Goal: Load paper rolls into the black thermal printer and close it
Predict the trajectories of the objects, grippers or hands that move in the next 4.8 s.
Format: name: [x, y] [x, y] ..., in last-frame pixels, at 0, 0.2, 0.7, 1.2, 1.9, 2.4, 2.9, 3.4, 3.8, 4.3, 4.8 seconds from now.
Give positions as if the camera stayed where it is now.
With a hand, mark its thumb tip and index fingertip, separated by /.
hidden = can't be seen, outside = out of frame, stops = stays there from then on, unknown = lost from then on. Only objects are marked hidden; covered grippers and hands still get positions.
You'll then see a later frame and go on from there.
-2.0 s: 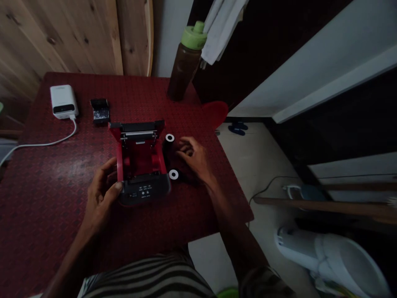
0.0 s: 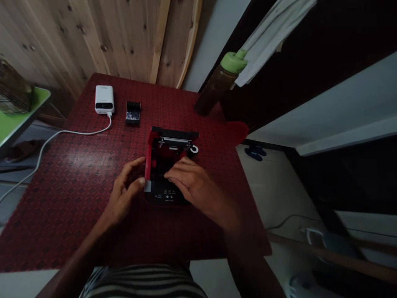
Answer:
black paper roll with white end: [166, 167] [165, 167] [167, 168] [167, 168] [167, 168] [167, 168] [167, 168] [167, 168] [164, 166] [182, 169] [194, 188]
left hand: [145, 176]/[145, 160] [136, 161]/[138, 151] [157, 128]/[153, 137] [154, 171]/[146, 154] [153, 179]/[147, 161] [150, 180]/[147, 162] [151, 179]/[147, 161] [151, 181]/[147, 165] stops
right hand: [168, 177]/[163, 187] [171, 176]/[160, 182] [173, 176]/[168, 184] [180, 185]/[174, 188] [192, 199]/[194, 183] [179, 203]/[190, 185] [180, 205]/[190, 185] [183, 159]/[174, 157] [168, 167]/[163, 166] [182, 173]/[178, 167] [191, 192]/[186, 185]

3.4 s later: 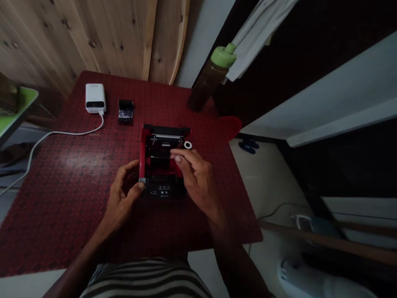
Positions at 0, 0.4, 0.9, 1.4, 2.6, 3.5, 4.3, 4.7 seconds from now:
black paper roll with white end: [187, 147] [187, 147] [187, 147] [187, 147] [191, 163] [160, 165] [165, 166] [165, 166]
black paper roll with white end: [161, 164] [159, 163] [175, 165] [189, 184] [188, 184] hidden hidden hidden
left hand: [145, 179]/[141, 163] [144, 179]/[140, 163] [144, 179]/[140, 162] [143, 179]/[140, 161] [144, 179]/[141, 163] [144, 180]/[141, 162] [143, 117]/[149, 132] [149, 162]/[141, 143]
right hand: [176, 155]/[167, 154] [162, 165]/[158, 164] [175, 170]/[171, 163] [186, 188]/[181, 180] [193, 171]/[185, 152] [166, 165]/[148, 163] [173, 182]/[160, 182] [171, 188]/[161, 190]

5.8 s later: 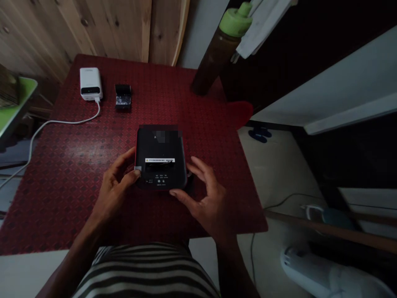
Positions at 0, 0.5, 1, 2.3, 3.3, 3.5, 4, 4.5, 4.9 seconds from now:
black paper roll with white end: [160, 153] [160, 153] [160, 153] [156, 150] [189, 143] stops
black paper roll with white end: [188, 172] [188, 172] [188, 172] [188, 172] [188, 172] [189, 172] [201, 164] [155, 152] [158, 152]
right hand: [170, 189]/[188, 158] [170, 188]/[191, 158] [168, 188]/[194, 158] [158, 155]/[154, 153] [190, 154]/[192, 143] [193, 176]/[188, 167] [198, 170]/[187, 158] [164, 151]/[155, 153] [163, 150]/[154, 152]

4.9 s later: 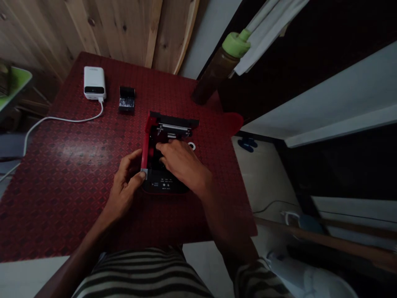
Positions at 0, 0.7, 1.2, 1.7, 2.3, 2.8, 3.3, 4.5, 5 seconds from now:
black paper roll with white end: [161, 156] [163, 159] [163, 157] [163, 157] [163, 157] [163, 157] [163, 157] [162, 153] [223, 181]
left hand: [145, 170]/[144, 152] [145, 170]/[143, 152] [143, 155]/[140, 137] [156, 141]/[150, 131] [155, 160]/[146, 141] [149, 169]/[145, 150] stops
right hand: [166, 154]/[156, 156] [169, 164]/[154, 170] [170, 163]/[164, 170] [178, 177]/[164, 177] [171, 180]/[169, 181] [172, 195]/[191, 169] [170, 192]/[185, 171] [162, 151]/[155, 157] [211, 186]/[213, 173]

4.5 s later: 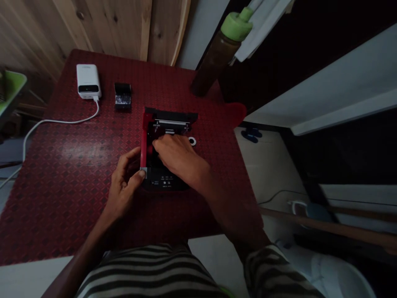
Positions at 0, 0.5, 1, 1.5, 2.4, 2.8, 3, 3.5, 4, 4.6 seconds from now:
black paper roll with white end: [192, 143] [192, 143] [192, 143] [193, 146] [162, 155] [159, 154] [159, 154] [163, 154] stops
black paper roll with white end: [161, 151] [228, 177] [192, 177] stops
left hand: [146, 168]/[143, 150] [145, 168]/[142, 149] [144, 167]/[143, 150] [145, 167]/[142, 150] [145, 169]/[143, 151] [145, 169]/[143, 150] [145, 168]/[143, 150] [145, 168]/[143, 150] [142, 144]/[135, 125] [149, 155]/[133, 134]
right hand: [161, 149]/[154, 155] [213, 183]/[214, 169] [194, 187]/[186, 168] [184, 148]/[185, 142] [170, 155]/[161, 157] [168, 152]/[161, 159] [168, 153]/[160, 158] [173, 153]/[152, 154] [173, 161]/[162, 167] [181, 174]/[168, 172]

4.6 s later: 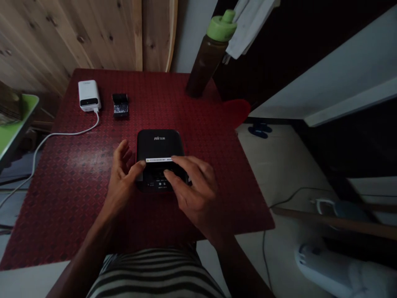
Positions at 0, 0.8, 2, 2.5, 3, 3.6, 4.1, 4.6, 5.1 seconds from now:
black paper roll with white end: [158, 157] [158, 157] [158, 157] [155, 154] [209, 131] [187, 140] stops
black paper roll with white end: [189, 177] [189, 177] [189, 177] [189, 177] [189, 177] [189, 177] [190, 177] [161, 158] [158, 157]
left hand: [144, 158]/[130, 139] [143, 168]/[139, 150] stops
right hand: [175, 174]/[163, 173] [179, 184]/[184, 160] [168, 157]/[155, 159] [158, 155]/[152, 155] [201, 135]/[206, 127] [190, 150]/[192, 138] [187, 181]/[181, 173] [171, 161]/[160, 158] [162, 155]/[155, 159]

